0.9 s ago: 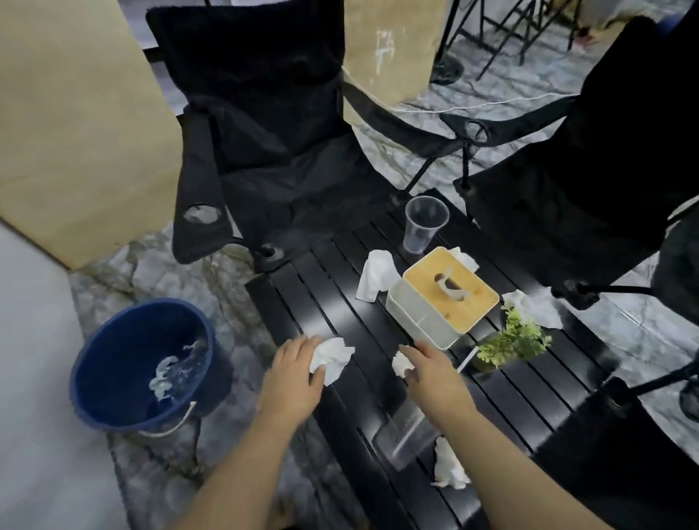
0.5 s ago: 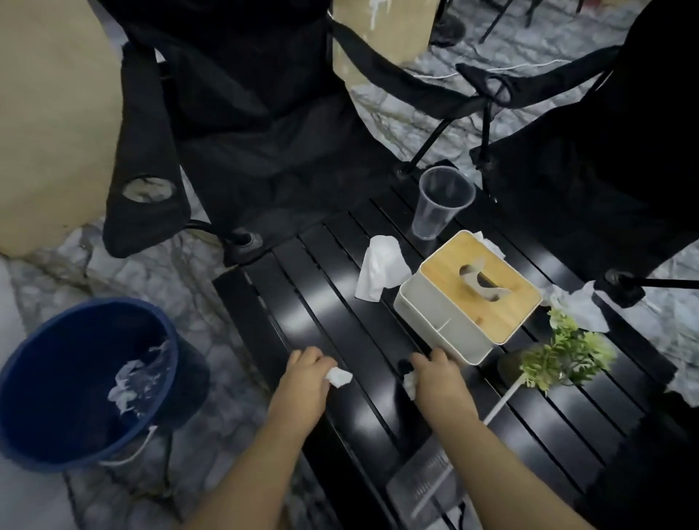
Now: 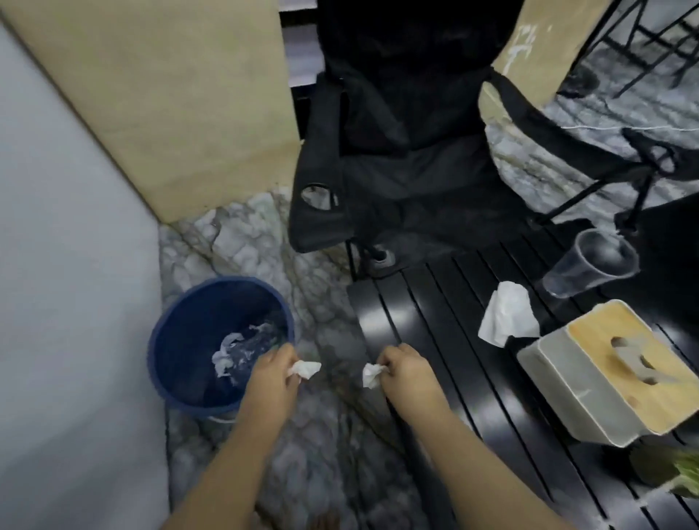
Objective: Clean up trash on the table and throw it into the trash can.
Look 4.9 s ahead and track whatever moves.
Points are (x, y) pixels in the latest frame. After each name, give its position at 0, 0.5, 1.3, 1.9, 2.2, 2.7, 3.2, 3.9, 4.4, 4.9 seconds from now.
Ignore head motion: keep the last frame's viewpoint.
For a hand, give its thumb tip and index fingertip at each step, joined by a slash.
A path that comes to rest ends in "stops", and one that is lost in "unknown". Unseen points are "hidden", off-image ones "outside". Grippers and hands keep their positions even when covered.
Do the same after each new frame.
crumpled white tissue: (304, 369) (214, 372) (222, 366) (222, 366) (222, 366) (222, 366) (222, 366) (222, 366) hidden hidden
small crumpled white tissue: (374, 375) (236, 362) hidden hidden hidden hidden hidden hidden hidden hidden
clear plastic cup with straw: outside outside outside outside outside (339, 397) (191, 368) (259, 361) stops
crumpled white tissue: outside outside outside outside outside (434, 423) (236, 351) hidden hidden hidden
left hand: (290, 375)/(289, 375) (190, 377)/(186, 352) (480, 318)/(485, 302) outside/(590, 510) outside/(590, 506) (356, 419)/(326, 358) (198, 371)/(168, 355) (380, 346)/(386, 339) outside (682, 294)/(652, 235)
right hand: (388, 373)/(383, 372) (249, 345)/(244, 329) (579, 414)/(575, 379) outside outside (435, 431)/(425, 427) (235, 365)/(238, 340) (421, 405)/(420, 391) outside outside

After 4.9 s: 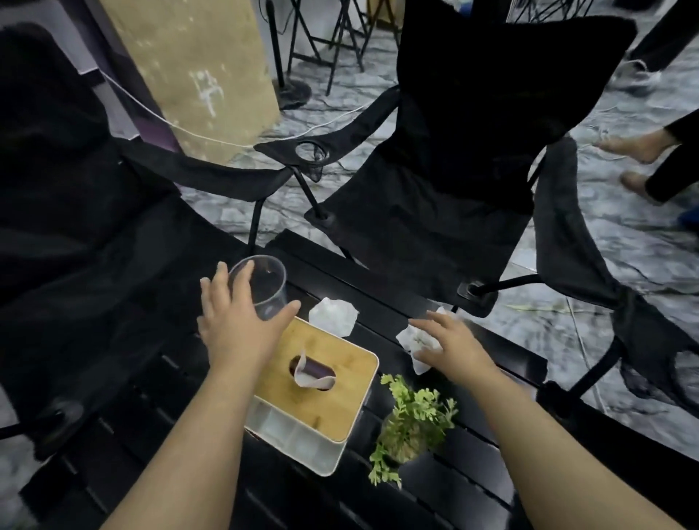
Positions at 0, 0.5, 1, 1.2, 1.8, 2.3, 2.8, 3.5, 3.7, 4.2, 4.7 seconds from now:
clear plastic cup: (262, 286) (266, 290) (64, 358) outside outside hidden hidden hidden hidden hidden hidden
crumpled white tissue: (421, 341) (426, 334) (228, 318) (25, 457) outside hidden hidden hidden hidden hidden hidden
folded white tissue: (232, 377) (232, 377) (232, 377) (232, 377) (232, 377) (232, 377) (232, 377) (238, 373) (236, 376) (64, 406) outside
crumpled white tissue: (333, 317) (333, 317) (333, 317) (333, 317) hidden hidden hidden (331, 317) (334, 318) (188, 315) outside
left hand: (297, 299)/(247, 260) (266, 294)/(258, 300) (33, 396)/(15, 406) outside outside outside (39, 436)/(49, 419) (246, 402)/(247, 353) (215, 382)/(239, 360) (35, 424)/(73, 403) outside
right hand: (415, 349)/(410, 318) (428, 341)/(419, 333) (210, 349)/(201, 324) outside outside outside (165, 360)/(153, 331) (342, 331)/(311, 307) (342, 321)/(328, 320) (196, 328)/(177, 309) outside

